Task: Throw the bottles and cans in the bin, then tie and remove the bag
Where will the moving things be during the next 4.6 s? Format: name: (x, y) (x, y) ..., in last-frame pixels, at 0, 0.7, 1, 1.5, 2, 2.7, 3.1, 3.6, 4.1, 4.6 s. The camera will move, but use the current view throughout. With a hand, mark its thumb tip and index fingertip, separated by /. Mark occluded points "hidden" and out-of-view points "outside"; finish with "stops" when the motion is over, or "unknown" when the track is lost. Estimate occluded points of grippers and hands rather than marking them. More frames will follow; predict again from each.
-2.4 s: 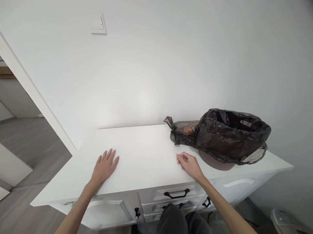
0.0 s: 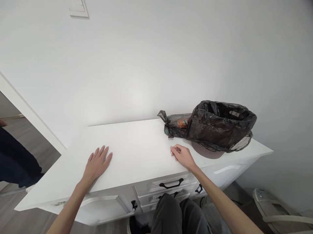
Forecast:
loose black plastic bag: (177, 125) (177, 125) (177, 125) (176, 126) (170, 128) (161, 138) (162, 137) stops
left hand: (110, 155)/(107, 148) (110, 155)/(107, 149) (111, 156)/(108, 149) (111, 156)/(108, 149) (111, 156)/(108, 149) (133, 163)/(135, 154) (156, 158)/(154, 148) (155, 149)/(155, 148) (154, 148)/(153, 147) (151, 148)/(151, 146)
right hand: (170, 146)/(172, 153) (170, 147)/(170, 146) (166, 142)/(167, 132) (168, 140)/(168, 133) (165, 144)/(166, 137) (163, 151)/(161, 151) (161, 154)/(161, 151) (161, 153)/(163, 151) (161, 152)/(162, 149) (165, 148)/(167, 151)

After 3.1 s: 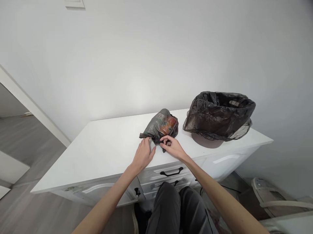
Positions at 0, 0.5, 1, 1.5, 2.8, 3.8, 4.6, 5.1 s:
loose black plastic bag: (161, 127) (164, 126) (163, 126) (162, 126) (162, 129) (162, 137) (155, 139) (153, 141)
left hand: (155, 148)/(153, 139) (154, 140)/(154, 139) (153, 139)/(153, 138) (151, 139)/(151, 137) (143, 137)/(145, 140) (134, 140)/(137, 147) (150, 142)/(152, 133) (141, 137)/(140, 137)
right hand: (161, 144)/(161, 141) (160, 143)/(163, 141) (160, 142)/(162, 139) (164, 138)/(166, 141) (175, 132)/(178, 138) (179, 153)/(175, 153) (183, 140)/(183, 132) (184, 139)/(183, 133)

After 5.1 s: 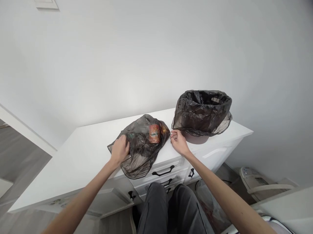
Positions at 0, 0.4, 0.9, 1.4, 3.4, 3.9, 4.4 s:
loose black plastic bag: (142, 144) (136, 146) (135, 149) (136, 150) (133, 156) stops

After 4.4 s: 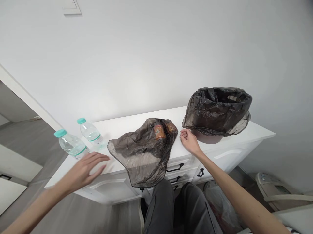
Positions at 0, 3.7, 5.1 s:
orange soda can: (159, 131) hidden (115, 127)
right hand: (182, 137)/(181, 133) (177, 135)/(179, 139) (176, 135)/(179, 139)

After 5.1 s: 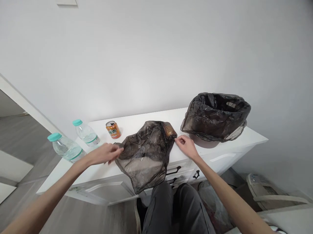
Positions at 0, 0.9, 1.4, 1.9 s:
loose black plastic bag: (147, 153) (152, 147) (153, 144) (154, 140)
left hand: (124, 150)/(116, 157) (146, 150)/(146, 146) (158, 144)/(159, 146) (170, 139)/(166, 128)

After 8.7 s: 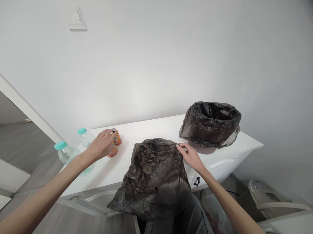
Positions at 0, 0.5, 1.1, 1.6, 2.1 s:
loose black plastic bag: (154, 177) (155, 174) (153, 170) (153, 168) (149, 164)
left hand: (113, 144)/(119, 135) (145, 183)/(151, 170) (139, 167)/(139, 157) (143, 172)/(146, 162) (143, 183)/(149, 166)
right hand: (178, 147)/(179, 150) (160, 157)/(153, 150) (157, 155)/(157, 149) (158, 151)/(161, 146) (162, 154)/(162, 147)

